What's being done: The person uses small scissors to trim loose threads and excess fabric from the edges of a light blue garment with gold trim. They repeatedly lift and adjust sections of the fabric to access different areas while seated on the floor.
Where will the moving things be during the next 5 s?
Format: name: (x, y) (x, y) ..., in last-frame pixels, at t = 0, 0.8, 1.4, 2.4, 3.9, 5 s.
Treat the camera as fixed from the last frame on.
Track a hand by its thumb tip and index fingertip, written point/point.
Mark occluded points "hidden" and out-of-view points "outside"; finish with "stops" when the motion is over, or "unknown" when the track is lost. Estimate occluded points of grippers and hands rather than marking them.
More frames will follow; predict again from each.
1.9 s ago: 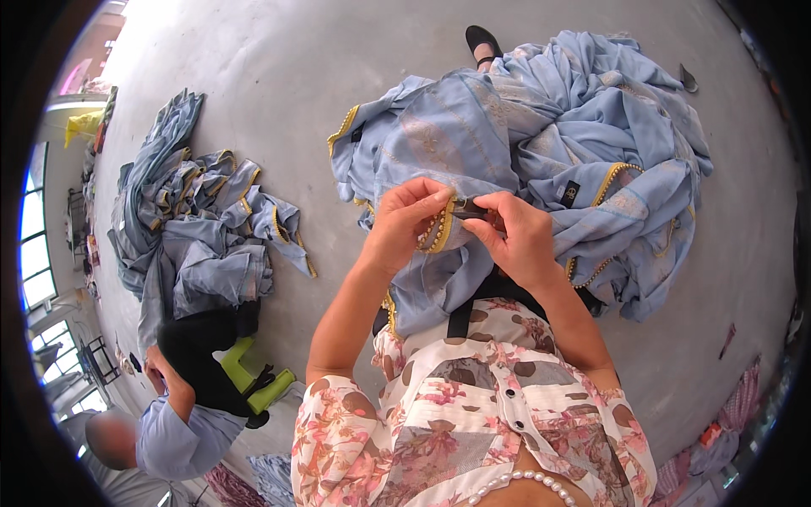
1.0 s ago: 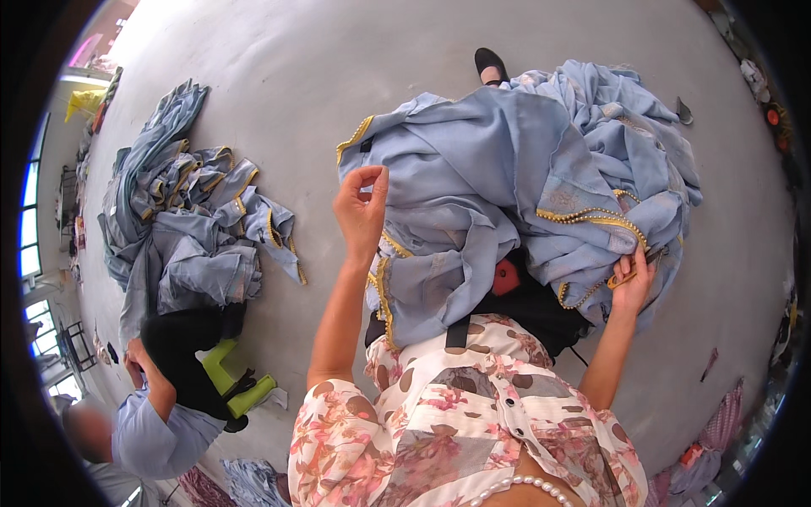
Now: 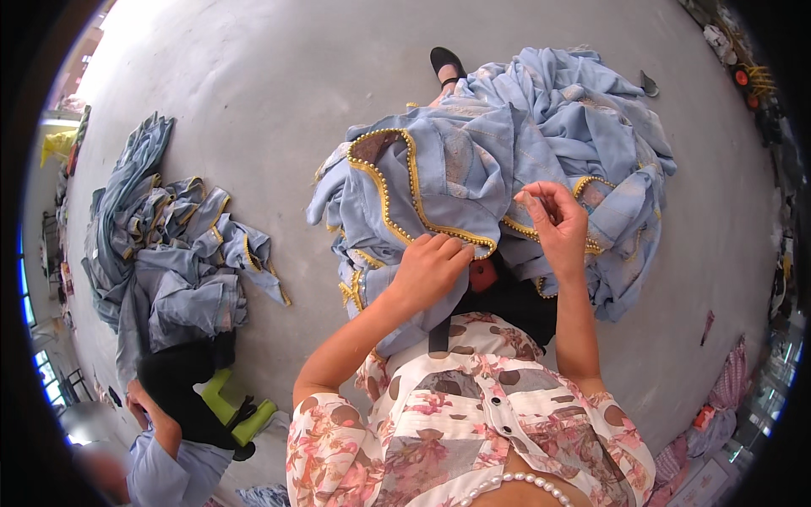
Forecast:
small black thread snips: (547, 209) (471, 155) (504, 123) (456, 192) (408, 169) (487, 151)
light blue garment with gold trim: (494, 184) (495, 185) (496, 183) (490, 188) (471, 191) (479, 191)
left hand: (459, 263)/(471, 251) (407, 176)/(398, 163) (430, 158)/(427, 142) (402, 190)/(415, 181) (385, 204)/(387, 178) (403, 214)/(397, 194)
right hand: (525, 196)/(528, 190) (448, 152)/(460, 158) (467, 124)/(469, 130) (448, 204)/(461, 185) (390, 182)/(388, 189) (482, 152)/(476, 139)

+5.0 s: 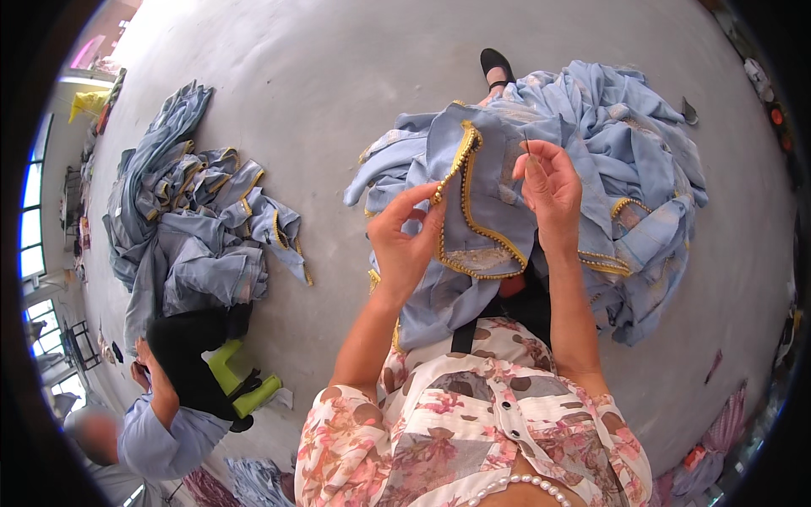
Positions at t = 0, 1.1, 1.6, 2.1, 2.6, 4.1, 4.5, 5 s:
small black thread snips: (532, 158) (690, 232) (677, 231) (677, 239) (583, 223) (504, 233) (531, 219) (516, 239)
light blue garment with gold trim: (520, 196) (540, 200) (532, 207) (526, 200) (516, 203) (537, 197) stops
left hand: (443, 210)/(440, 189) (499, 271)/(495, 260) (446, 333)/(441, 317) (435, 284)/(449, 270) (377, 203)/(362, 195) (492, 248)/(494, 234) (486, 249)/(491, 234) (483, 244)/(488, 233)
right hand: (528, 159)/(522, 145) (678, 226)/(680, 219) (667, 226)/(670, 219) (671, 230)/(670, 223) (558, 203)/(562, 190) (495, 233)/(507, 222) (509, 214)/(521, 205) (503, 242)/(514, 232)

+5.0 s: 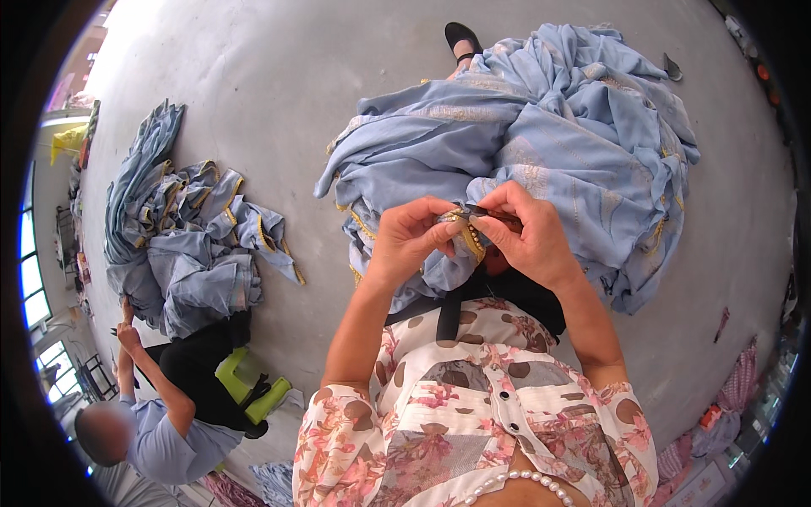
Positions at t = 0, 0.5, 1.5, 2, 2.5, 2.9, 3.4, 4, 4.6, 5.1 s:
small black thread snips: (490, 215) (484, 216) (521, 198) (664, 222) (651, 234) hidden hidden hidden (715, 241) hidden
light blue garment with gold trim: (513, 165) (512, 165) (511, 161) (515, 164) (516, 162) (534, 159) (560, 148) (528, 156) (509, 166) (518, 161)
left hand: (455, 226)/(460, 213) (453, 227)/(459, 216) (444, 222)/(452, 209) (344, 168)/(339, 158) (460, 199)/(453, 146) (457, 161)/(450, 106) (457, 166)/(463, 146) (406, 172)/(391, 138) (358, 111)/(355, 101) (415, 256)/(418, 242)
right hand: (476, 221)/(488, 208) (473, 222)/(487, 213) (498, 218)/(503, 196) (656, 207)/(654, 210) (627, 214)/(645, 195) (592, 207)/(589, 183) (654, 222)/(654, 217) (641, 215)/(654, 204) (698, 229)/(698, 221) (434, 91)/(453, 77)

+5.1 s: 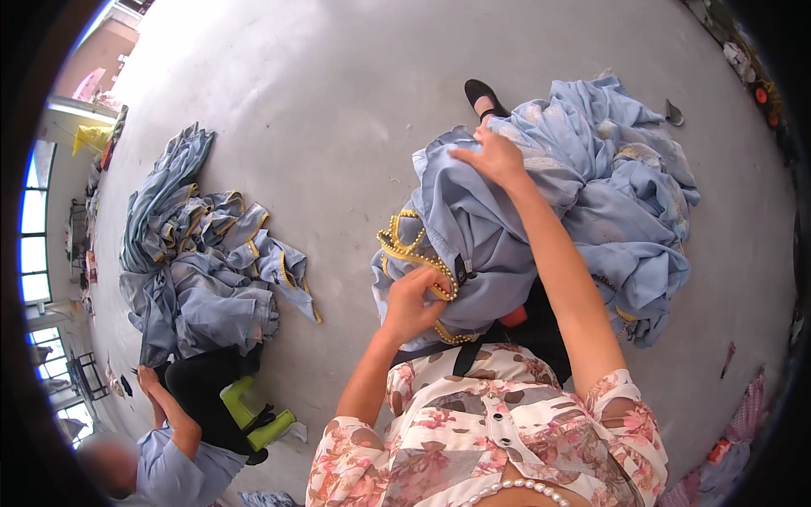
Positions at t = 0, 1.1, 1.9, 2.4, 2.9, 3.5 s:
small black thread snips: hidden hidden (524, 255) (497, 289) (546, 247) (552, 257)
light blue garment with gold trim: (532, 215) (548, 218) (555, 223) (552, 223) (570, 216) (571, 219)
left hand: (439, 300)/(442, 288) (487, 188)/(477, 168) (468, 300)/(477, 293) (472, 232)/(471, 216) (510, 260)/(510, 242) (509, 261)/(518, 247)
right hand: (458, 150)/(475, 137) (471, 322)/(469, 317) (502, 263)/(508, 248) (486, 298)/(491, 281) (525, 244)/(533, 242) (542, 256)/(545, 249)

